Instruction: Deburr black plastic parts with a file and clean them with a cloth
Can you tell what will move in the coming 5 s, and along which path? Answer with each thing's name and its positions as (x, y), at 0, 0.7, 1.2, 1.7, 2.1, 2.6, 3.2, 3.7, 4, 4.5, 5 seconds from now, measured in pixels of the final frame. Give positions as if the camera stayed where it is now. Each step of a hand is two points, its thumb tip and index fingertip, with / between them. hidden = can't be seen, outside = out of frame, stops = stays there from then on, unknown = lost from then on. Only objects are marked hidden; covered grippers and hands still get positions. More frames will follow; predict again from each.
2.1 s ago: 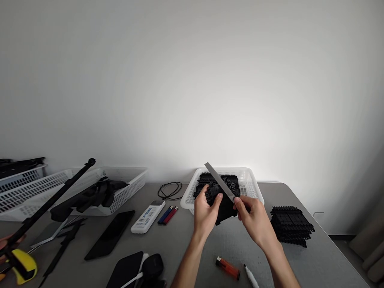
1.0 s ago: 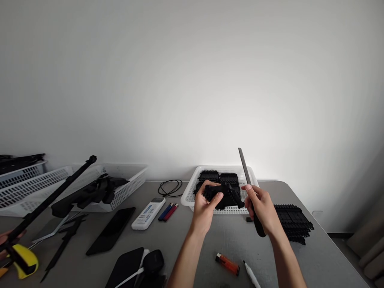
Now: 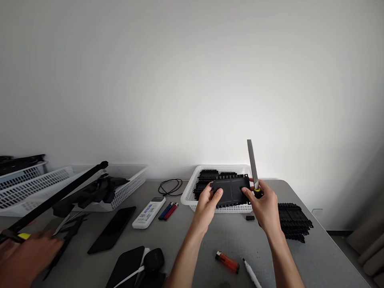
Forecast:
metal file with black and yellow handle: (256, 181) (247, 185) (236, 196) (238, 199) (240, 199) (248, 198) (249, 197) (253, 194) (244, 193) (253, 190) (240, 202)
black plastic plate with toothed edges: (230, 192) (222, 182) (223, 181) (220, 180) (222, 181) (217, 186) (214, 187) (210, 183) (225, 188) (230, 184) (222, 190)
left hand: (222, 189)/(222, 181) (213, 185)/(210, 175) (211, 187)/(211, 174) (207, 187)/(207, 173) (207, 188)/(207, 174) (207, 182)/(206, 174) (205, 183)/(204, 174) (203, 182)/(201, 178) (227, 192)/(225, 193) (237, 206)/(241, 199) (234, 207)/(210, 171)
right hand: (244, 187)/(248, 183) (248, 188)/(248, 202) (237, 195)/(254, 209) (237, 197)/(255, 210) (238, 196)/(255, 210) (245, 196)/(262, 210) (248, 195)/(262, 211) (251, 192)/(262, 209) (235, 195)/(231, 192) (240, 191)/(238, 196) (231, 203)/(228, 199)

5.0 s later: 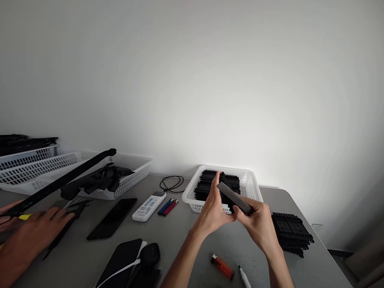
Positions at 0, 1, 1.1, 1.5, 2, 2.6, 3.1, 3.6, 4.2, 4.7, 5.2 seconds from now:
metal file with black and yellow handle: (244, 206) (243, 205) (243, 206) (243, 205) (250, 204) (249, 198) (253, 202) (261, 200) (256, 199) (250, 211) (252, 208)
black plastic plate with toothed edges: (227, 193) (216, 190) (215, 189) (213, 189) (213, 189) (227, 194) (230, 198) (233, 188) (228, 195) stops
left hand: (237, 211)/(218, 173) (227, 198)/(201, 172) (227, 198)/(201, 172) (224, 197)/(197, 171) (224, 197)/(195, 171) (235, 205)/(215, 178) (239, 208)/(219, 187) (231, 205)/(221, 175) (220, 195)/(220, 189) (212, 201)/(218, 199) (213, 197)/(215, 198)
right hand: (236, 207)/(232, 203) (240, 202)/(249, 220) (240, 203)/(250, 221) (241, 203)/(251, 221) (247, 201)/(255, 219) (239, 202)/(243, 208) (245, 196)/(241, 197) (247, 196)/(253, 182) (255, 194)/(259, 214) (244, 203)/(260, 217) (248, 203)/(264, 217)

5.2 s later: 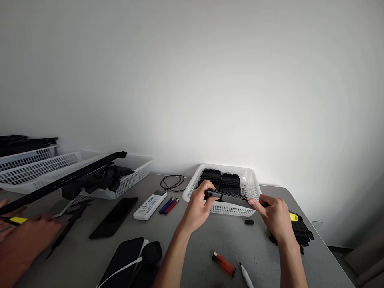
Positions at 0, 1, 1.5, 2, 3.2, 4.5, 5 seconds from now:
metal file with black and yellow handle: (252, 206) (256, 197) (252, 201) (236, 210) (264, 262) outside outside
black plastic plate with toothed edges: (226, 195) (227, 194) (225, 197) (222, 190) (207, 190) (221, 196) (229, 201)
small gray cloth: hidden hidden hidden hidden outside (253, 211) (238, 195)
left hand: (213, 195)/(215, 197) (225, 194)/(222, 192) (221, 191)/(214, 189) (218, 184)/(224, 179) (194, 179)/(210, 174) (209, 184)/(219, 181) (220, 188)/(225, 188)
right hand: (248, 201)/(265, 214) (244, 193)/(247, 199) (239, 200)/(244, 201) (226, 213)/(229, 210) (273, 273)/(264, 255) (259, 197)/(254, 189) (241, 197)/(243, 180)

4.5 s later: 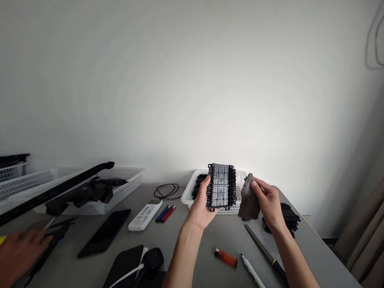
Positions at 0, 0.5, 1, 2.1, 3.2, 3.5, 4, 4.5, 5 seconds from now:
black plastic plate with toothed edges: (221, 186) (228, 190) (226, 190) (228, 193) (228, 192) (226, 191) (212, 185) (214, 184) (230, 193)
small gray cloth: (249, 198) (235, 187) (247, 193) (249, 194) (241, 195) (237, 198) (239, 222) (227, 213) (237, 196)
left hand: (211, 177)/(218, 176) (220, 179)/(224, 181) (218, 179)/(223, 180) (220, 181)/(227, 181) (218, 177)/(231, 179) (217, 178)/(230, 179) (205, 179)/(211, 175) (205, 179)/(215, 174) (220, 180)/(230, 178)
right hand: (252, 182)/(247, 178) (238, 184)/(238, 171) (252, 180)/(247, 177) (255, 181)/(252, 175) (244, 183)/(238, 173) (241, 188)/(234, 177) (238, 200)/(227, 198) (233, 199)/(225, 185) (244, 187)/(237, 176)

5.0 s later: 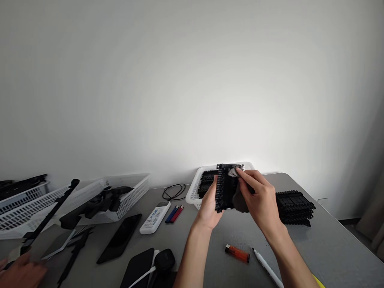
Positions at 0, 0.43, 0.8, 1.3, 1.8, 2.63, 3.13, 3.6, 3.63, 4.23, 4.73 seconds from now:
black plastic plate with toothed edges: (230, 188) (235, 189) (222, 183) (219, 182) (235, 190) (227, 185) hidden hidden hidden (237, 192) (233, 188)
small gray cloth: (239, 190) (238, 193) (228, 199) (237, 223) (241, 190) (228, 195) (226, 200) (241, 220) (243, 218) (239, 194) (234, 199)
left hand: (217, 175)/(229, 172) (222, 177)/(231, 172) (209, 175)/(222, 173) (206, 174)/(219, 169) (223, 180)/(236, 175) (218, 177)/(228, 177) unknown
right hand: (243, 180)/(234, 169) (244, 181)/(237, 173) (232, 192)/(223, 188) (237, 196)/(229, 200) (246, 180)/(240, 166) (236, 193)/(224, 185) (232, 201)/(222, 200) (239, 196)/(232, 206) (241, 193)/(234, 199) (239, 184)/(231, 173) (234, 191)/(222, 186)

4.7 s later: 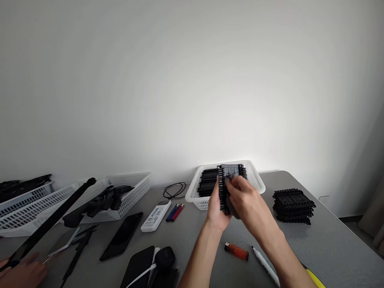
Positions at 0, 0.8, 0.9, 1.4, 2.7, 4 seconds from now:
black plastic plate with toothed edges: (232, 187) (234, 189) (239, 191) (217, 182) (222, 180) (223, 193)
small gray cloth: (233, 198) (237, 196) (239, 193) (219, 213) (225, 212) (244, 190)
left hand: (220, 177)/(229, 178) (222, 177)/(235, 174) (228, 178)/(239, 176) (208, 174)/(215, 180) (214, 175)/(222, 179) (224, 179)/(217, 175)
right hand: (233, 190)/(221, 185) (245, 179)/(237, 172) (241, 180)/(233, 172) (226, 202)/(217, 210) (229, 208)/(218, 211) (240, 176)/(236, 170)

